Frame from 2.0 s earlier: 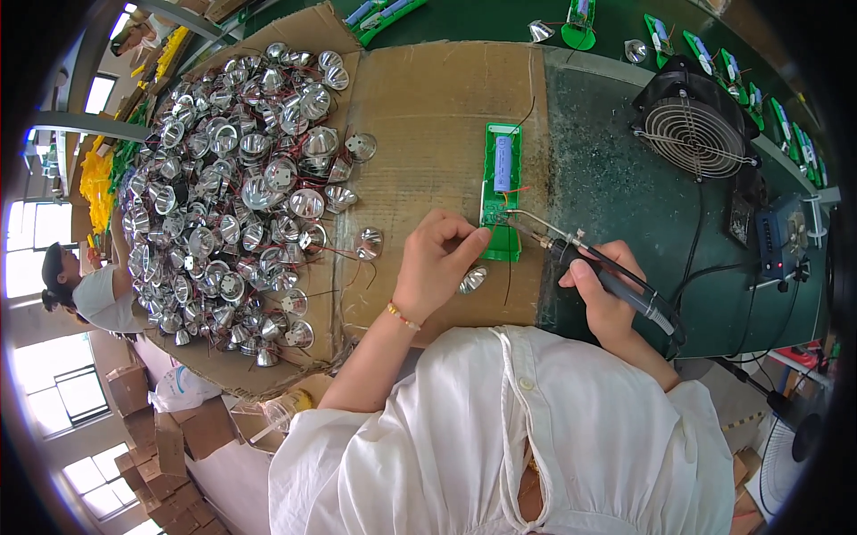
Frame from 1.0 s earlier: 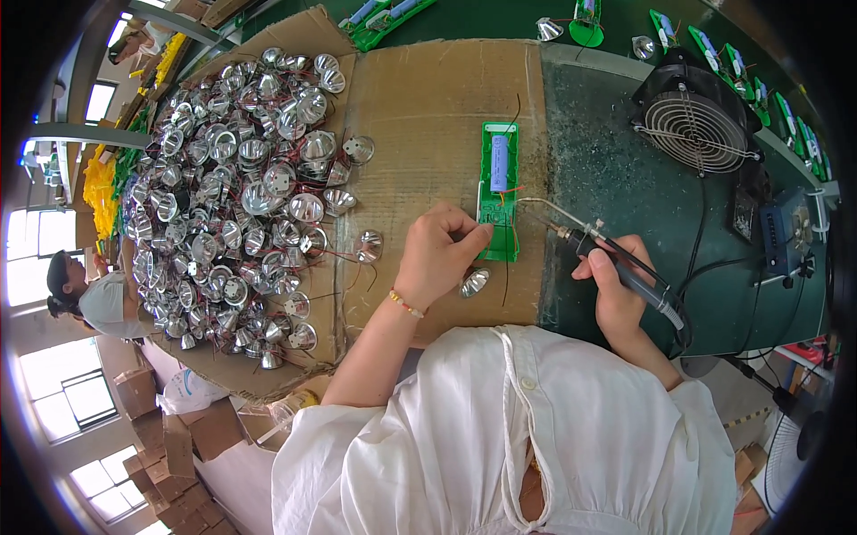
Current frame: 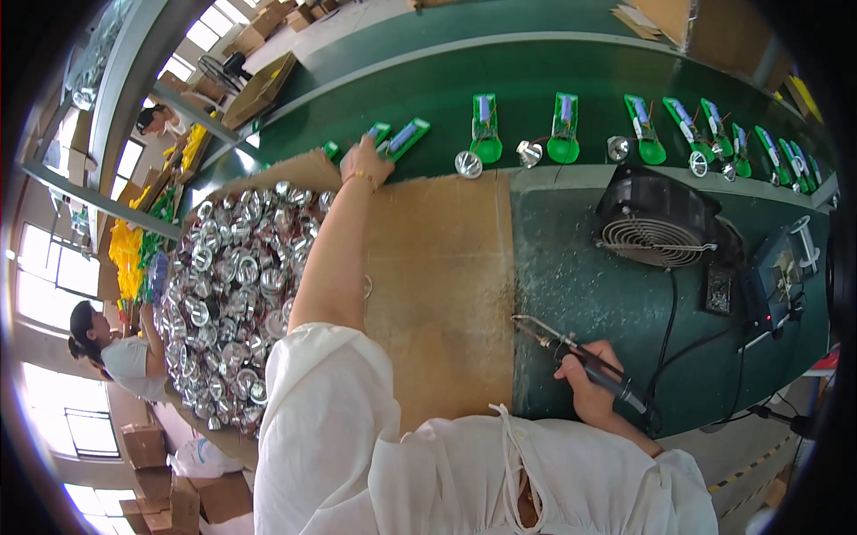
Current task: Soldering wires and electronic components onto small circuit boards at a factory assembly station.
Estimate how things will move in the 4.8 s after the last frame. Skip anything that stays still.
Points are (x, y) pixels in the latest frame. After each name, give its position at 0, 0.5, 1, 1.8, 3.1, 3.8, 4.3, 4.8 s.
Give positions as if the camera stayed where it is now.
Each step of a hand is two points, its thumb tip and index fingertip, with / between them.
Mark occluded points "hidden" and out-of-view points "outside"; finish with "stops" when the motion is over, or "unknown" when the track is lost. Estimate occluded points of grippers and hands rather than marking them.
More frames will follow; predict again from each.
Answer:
soldering iron: (596, 370) (592, 370) (600, 359) (582, 391) (565, 385) (569, 387) stops
green housing with battery and circuit board: (404, 139) (432, 238) (467, 318) stops
silver reflector cup with wires: (367, 370) (367, 370) (367, 370) (427, 371) (438, 368) (423, 374) (423, 379) hidden
left hand: (391, 161)/(378, 138) (436, 278)/(421, 232) (419, 407)/(413, 406) (431, 360)/(427, 350) (462, 348)/(453, 353) (444, 363)/(441, 356) (452, 363)/(448, 356) (447, 346)/(444, 339)
right hand: (566, 356)/(574, 354) (565, 355)/(573, 353) (583, 346)/(586, 342) (551, 378)/(560, 371) (539, 375)/(547, 369) (541, 377)/(550, 371) (541, 375)/(550, 366) (539, 367)/(546, 361)

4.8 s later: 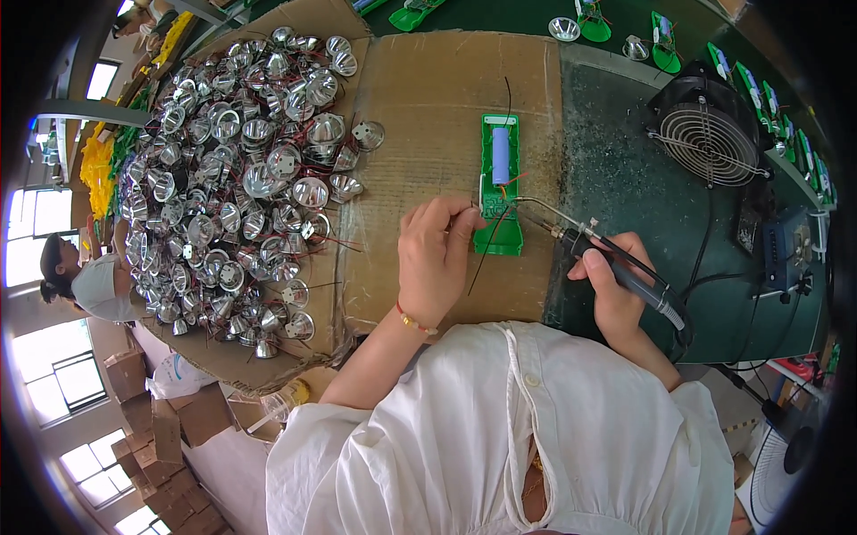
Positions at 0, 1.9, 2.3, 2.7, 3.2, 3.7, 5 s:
soldering iron: (621, 274) (643, 285) (642, 281) (638, 284) (638, 287) (641, 272) (620, 298)
green housing with battery and circuit board: (499, 183) (500, 184) (512, 168) (544, 27) (570, 12) stops
silver reflector cup with wires: hidden (448, 233) (479, 151) (505, 84) (530, 19) stops
green housing with battery and circuit board: (415, 12) (415, 12) (415, 12) (415, 12) outside (493, 192) (493, 192)
left hand: (476, 214)/(471, 205) (457, 227)/(451, 210) (485, 211)/(453, 212) (528, 45)/(492, 52) (452, 34)/(427, 14) (424, 215)/(386, 192) (465, 238)/(462, 238)
right hand: (587, 252)/(592, 246) (620, 260)/(624, 259) (618, 257)/(620, 253) (610, 260)/(616, 258) (605, 264)/(614, 260) (619, 249)/(622, 246) (591, 283)/(601, 272)

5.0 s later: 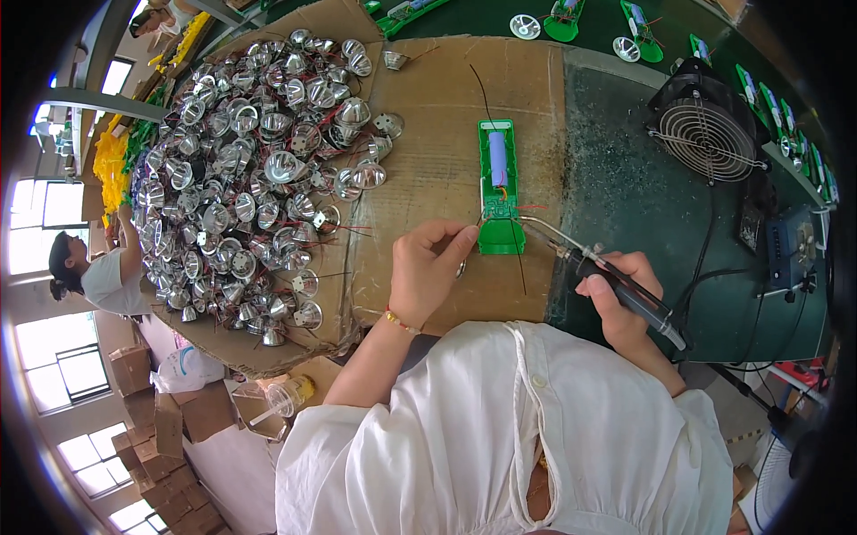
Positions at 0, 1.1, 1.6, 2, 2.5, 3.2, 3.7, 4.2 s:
soldering iron: (621, 289) (618, 280) (607, 269) (606, 264) (624, 268) (639, 264) (640, 252) (658, 235)
silver reflector cup with wires: (458, 266) (458, 242) (456, 241) hidden hidden (509, 32) stops
green housing with battery and circuit board: (408, 12) (408, 12) (408, 12) (408, 12) (408, 12) (408, 12) (464, 21) (475, 163)
left hand: (470, 231)/(468, 232) (482, 224)/(476, 233) (482, 226)/(475, 232) (484, 226)/(475, 232) (482, 224)/(474, 231) (482, 25)/(462, 20) (471, 55)/(443, 41) (472, 288)/(453, 265)
right hand: (592, 274)/(602, 264) (582, 258)/(591, 253) (571, 251)/(579, 247) (570, 245)/(576, 246) (593, 243)/(598, 240) (614, 235)/(621, 235) (623, 239)/(628, 237) (641, 214)/(637, 219)

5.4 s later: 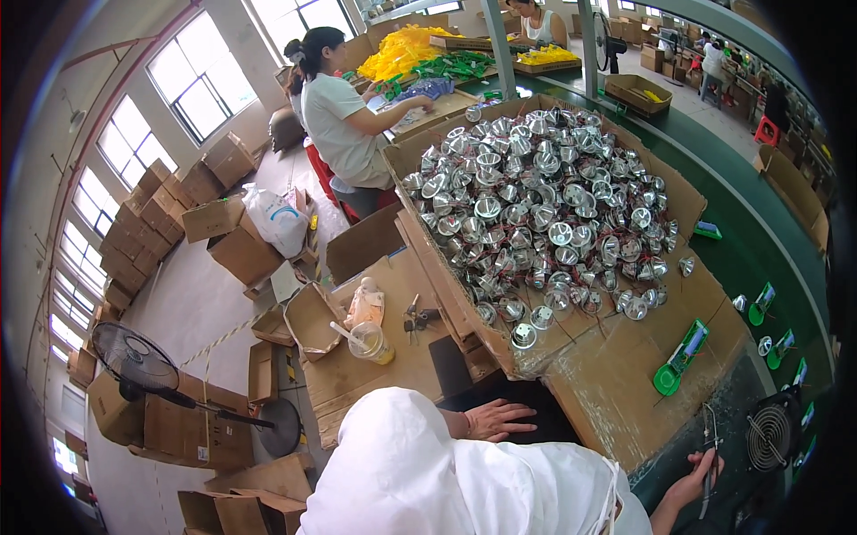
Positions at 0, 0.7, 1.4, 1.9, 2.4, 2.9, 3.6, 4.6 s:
soldering iron: (708, 471) (713, 464) (721, 455) (713, 454) (703, 473) (695, 471) (682, 483) (693, 475)
left hand: (504, 430)/(536, 424) (519, 443)/(555, 438) (527, 441)/(559, 439) (514, 445)/(546, 442) (522, 446)/(548, 449) (547, 418)/(571, 419) (551, 425)/(573, 429) (506, 431)/(529, 426)
right hand: (713, 449)/(707, 453) (716, 446)/(711, 446) (726, 434)/(718, 436) (718, 432)/(711, 436) (709, 450)/(704, 451) (699, 457)/(695, 457) (684, 462)/(684, 462) (697, 453)/(695, 453)

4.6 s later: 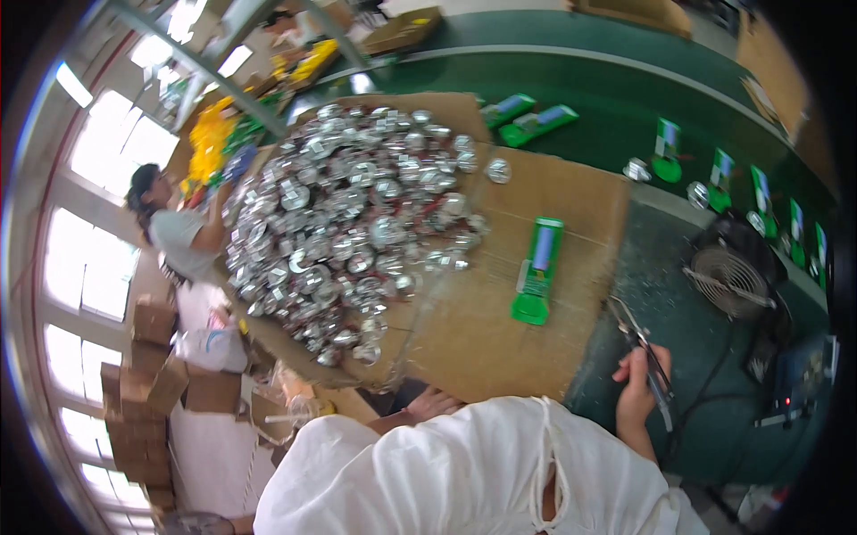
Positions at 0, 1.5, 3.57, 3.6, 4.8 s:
soldering iron: (651, 372) (661, 362) (669, 369) stops
left hand: (451, 415)/(466, 399) (464, 378)/(474, 366) (474, 401)/(488, 389) stops
right hand: (640, 349)/(640, 346) (654, 342)/(649, 339) stops

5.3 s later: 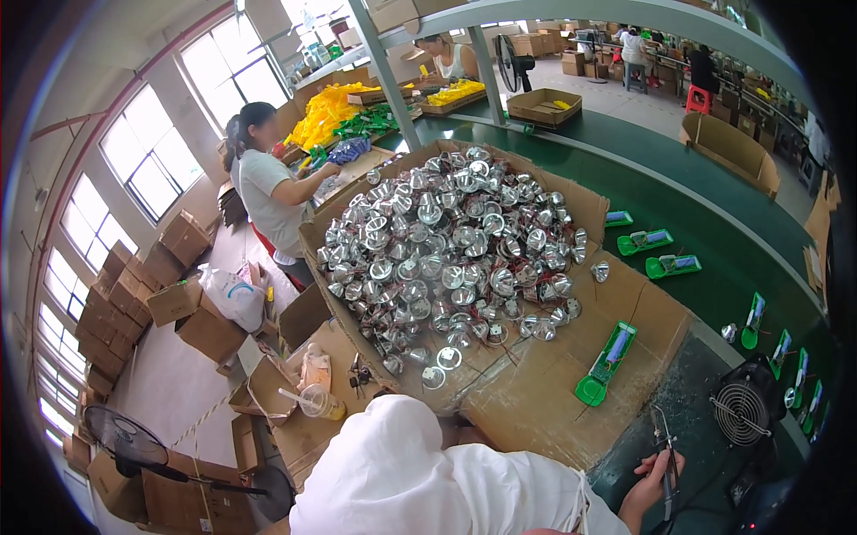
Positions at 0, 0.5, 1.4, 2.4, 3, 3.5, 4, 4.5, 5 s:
soldering iron: (669, 470) (667, 467) (654, 475) (659, 476) (641, 471) (639, 464) (643, 476) stops
silver reflector cup with wires: (600, 272) (600, 272) (600, 272) (584, 326) (555, 421) (564, 418) (564, 419) hidden hidden
left hand: (485, 455)/(499, 449) (486, 454)/(499, 447) (505, 404)/(516, 389) (597, 317)/(594, 311) (589, 402)/(580, 400) (593, 401)/(583, 400) stops

